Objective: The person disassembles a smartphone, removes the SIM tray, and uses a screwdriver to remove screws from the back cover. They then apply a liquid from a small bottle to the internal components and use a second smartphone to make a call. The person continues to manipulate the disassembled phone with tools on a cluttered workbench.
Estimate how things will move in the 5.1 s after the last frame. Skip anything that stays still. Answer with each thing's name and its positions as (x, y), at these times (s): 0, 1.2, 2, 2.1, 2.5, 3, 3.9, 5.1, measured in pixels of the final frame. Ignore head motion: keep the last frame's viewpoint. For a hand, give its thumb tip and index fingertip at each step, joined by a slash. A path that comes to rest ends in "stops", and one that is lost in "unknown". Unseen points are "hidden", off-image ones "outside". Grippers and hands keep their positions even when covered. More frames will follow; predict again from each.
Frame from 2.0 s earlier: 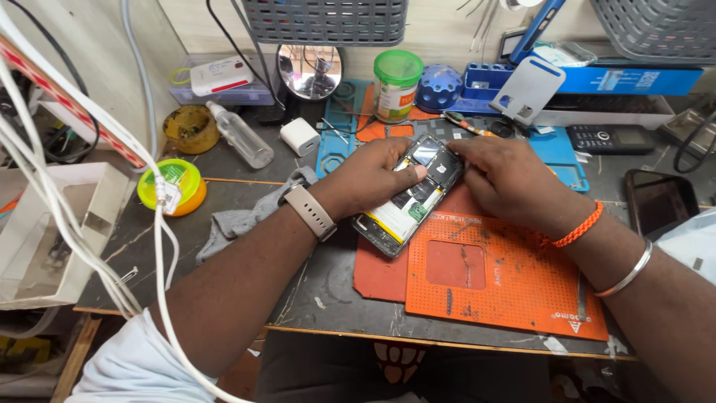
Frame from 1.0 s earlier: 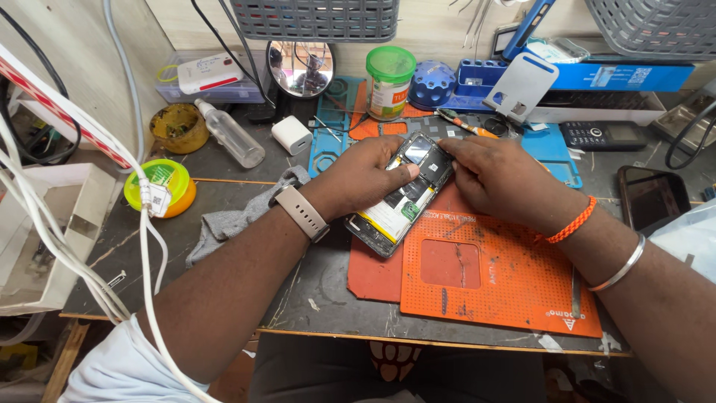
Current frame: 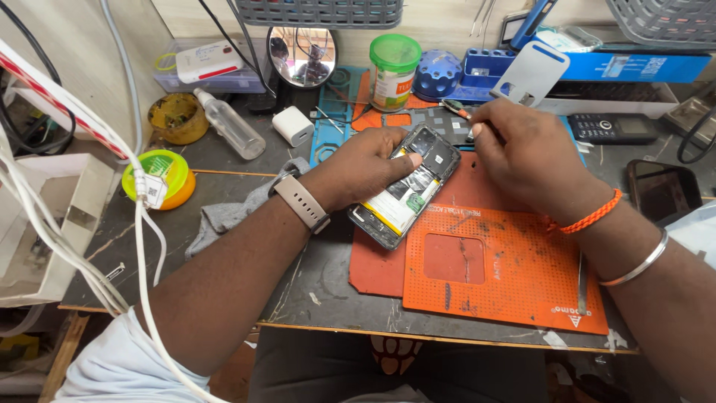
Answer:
opened smartphone with exposed battery: (405, 186) (437, 172) (436, 175) (436, 176) (436, 177) (435, 179) (440, 167) (427, 194)
left hand: (419, 164)/(423, 162) (403, 172)/(408, 158) (392, 167)/(398, 128) (390, 159)/(390, 136) (403, 174)/(402, 135) (400, 175)/(402, 143) (411, 162)/(412, 168) (403, 165)/(401, 172)
right hand: (471, 134)/(473, 119) (467, 132)/(461, 122) (466, 135)/(460, 123) (465, 135)/(460, 124) (465, 137)/(460, 123) (462, 139)/(460, 129) (477, 124)/(468, 123) (458, 173)/(474, 182)

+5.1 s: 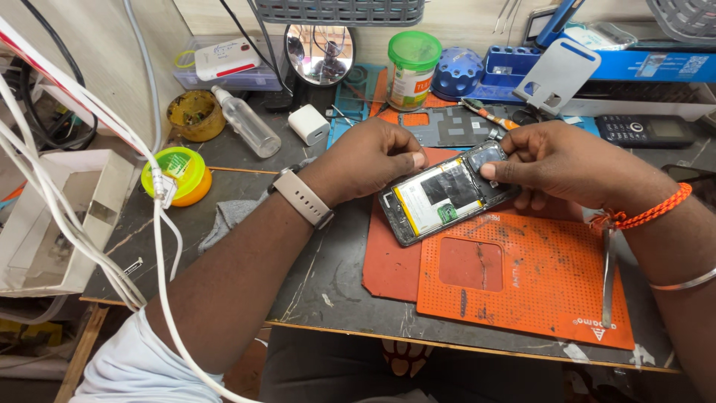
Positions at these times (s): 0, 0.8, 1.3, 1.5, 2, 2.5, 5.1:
left hand: (424, 161)/(420, 169) (425, 169)/(424, 181) (430, 168)/(432, 181) (419, 174)/(421, 181) (414, 181)/(416, 187) (419, 178)/(418, 181) outside
right hand: (481, 171)/(497, 181) (476, 173)/(481, 173) (480, 176)/(483, 172) (478, 175)/(480, 172) (479, 178)/(481, 174) (480, 173)/(490, 177) unknown

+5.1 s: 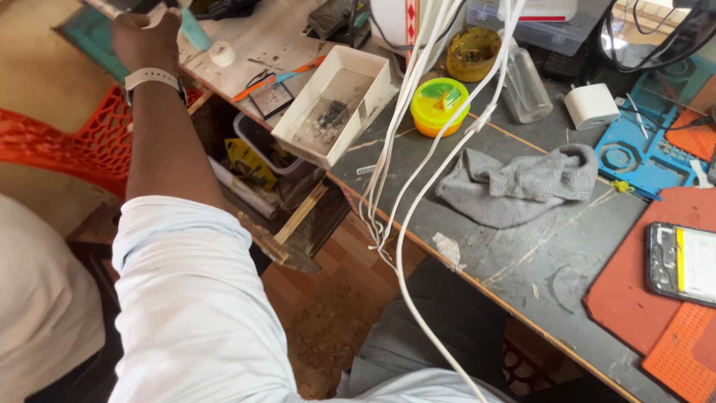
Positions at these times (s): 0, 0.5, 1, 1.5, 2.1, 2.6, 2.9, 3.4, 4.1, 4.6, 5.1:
light blue bottle with black nozzle: (194, 29) (310, 63) (545, 132) outside outside outside outside outside outside outside outside

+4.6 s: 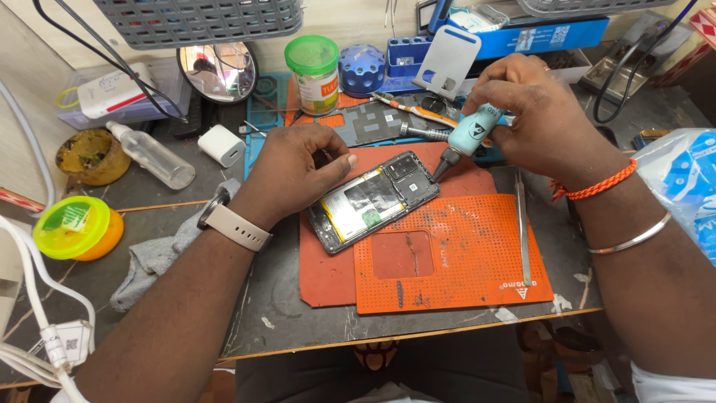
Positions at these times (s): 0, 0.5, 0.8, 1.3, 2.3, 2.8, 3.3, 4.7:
light blue bottle with black nozzle: (471, 132) (469, 137) (454, 149) (453, 150) (466, 126) (459, 122) (445, 125) (294, 137)
left hand: (352, 164)/(341, 163) (351, 164)/(343, 164) (350, 166)/(341, 164) (350, 168)/(342, 165) (349, 170)/(343, 166) (350, 171)/(343, 166) (352, 172)/(342, 169) (321, 163)/(288, 134)
right hand: (485, 133)/(469, 115) (485, 136)/(467, 117) (470, 150)/(452, 129) (466, 152)/(449, 133) (479, 131)/(467, 107) (473, 132)/(460, 102) (459, 131)/(446, 106) (407, 155)/(417, 126)

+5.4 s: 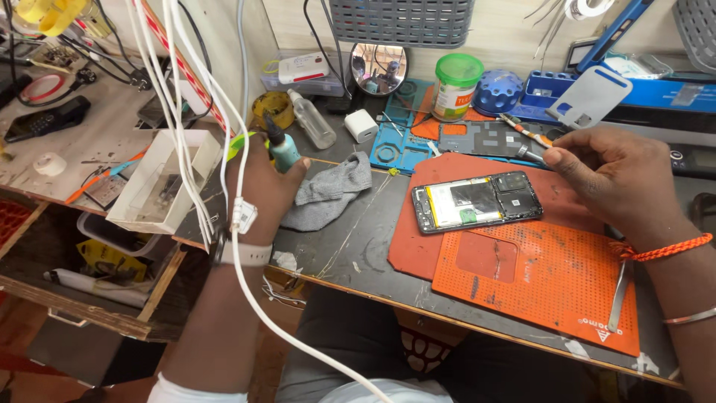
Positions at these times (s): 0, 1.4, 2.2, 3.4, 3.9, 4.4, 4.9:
black touchscreen smartphone in dark case: hidden hidden outside outside (459, 119) (481, 109) (523, 125)
left hand: (306, 161)/(264, 140) (453, 139)/(436, 135) (466, 140)/(449, 134) (473, 147)/(457, 144) (412, 75)/(477, 82) (439, 88)/(490, 86) (444, 109)/(485, 100)
right hand: (546, 156)/(560, 147) (565, 154)/(579, 152) (682, 248)/outside (657, 198)/outside (473, 142)/(484, 112) (477, 165)/(476, 111) (591, 112)/(523, 142)

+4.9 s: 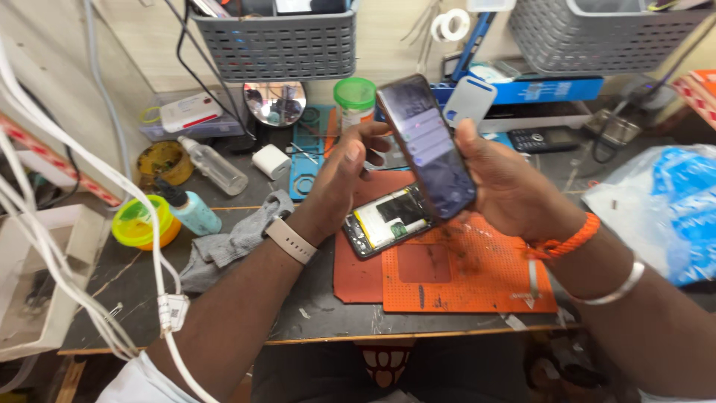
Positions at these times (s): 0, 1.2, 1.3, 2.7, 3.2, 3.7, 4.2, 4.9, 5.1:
black touchscreen smartphone in dark case: (426, 148) (607, 258) (608, 256) (588, 265) stops
left hand: (353, 146)/(387, 127) (373, 156)/(364, 161) (372, 160)/(364, 168) (394, 181)/(368, 195) stops
right hand: (476, 128)/(429, 160) (611, 305)/(629, 296) (610, 305)/(626, 298) (601, 336)/(633, 280) (566, 319)/(610, 262) (573, 323)/(603, 270) (582, 334)/(615, 287) (589, 334)/(632, 310) (596, 339)/(642, 325)

